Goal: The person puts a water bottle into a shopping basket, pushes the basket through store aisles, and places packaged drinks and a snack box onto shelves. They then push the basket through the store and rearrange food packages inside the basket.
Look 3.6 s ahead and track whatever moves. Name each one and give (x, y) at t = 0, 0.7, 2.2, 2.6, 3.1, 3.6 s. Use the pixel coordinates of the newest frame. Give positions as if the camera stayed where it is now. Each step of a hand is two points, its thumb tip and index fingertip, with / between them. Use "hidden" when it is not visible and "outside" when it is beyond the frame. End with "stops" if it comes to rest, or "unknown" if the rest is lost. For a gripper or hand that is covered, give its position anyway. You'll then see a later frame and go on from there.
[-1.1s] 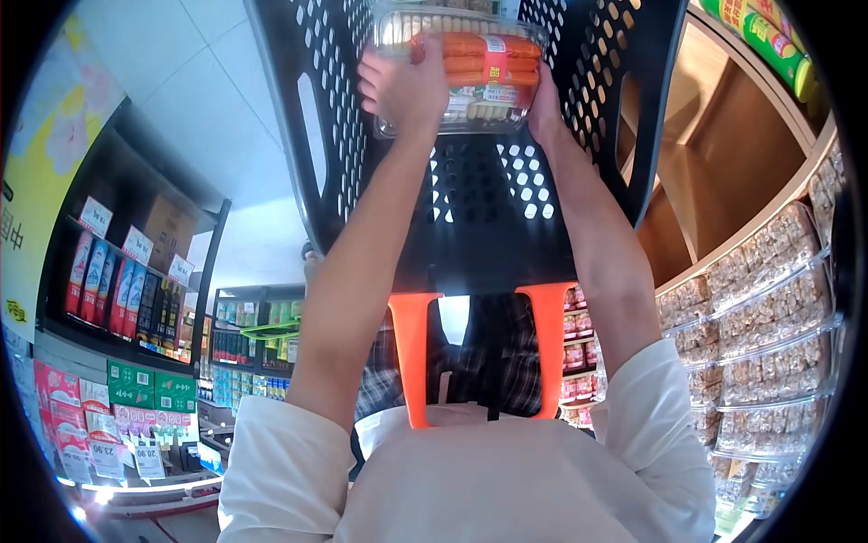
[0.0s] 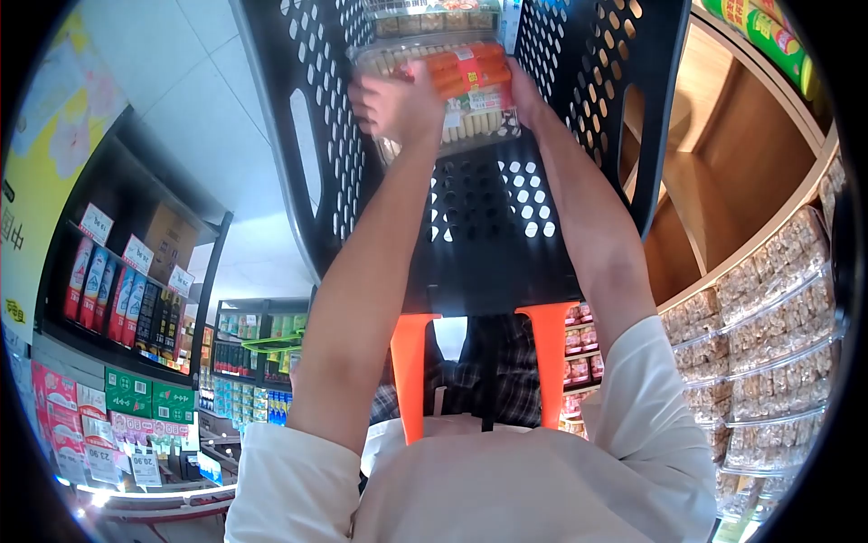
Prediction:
orange sausage pack: (458, 71) (467, 52) (442, 21) stops
clear box of brown snacks: (434, 16) (467, 17) outside (444, 0) outside (433, 4)
left hand: (414, 67)/(353, 68) (449, 18)/(440, 10) outside outside outside/(350, 0) outside
right hand: (503, 55)/(484, 65) (491, 59)/(480, 63) (467, 7)/outside (461, 10)/outside (466, 7)/outside outside

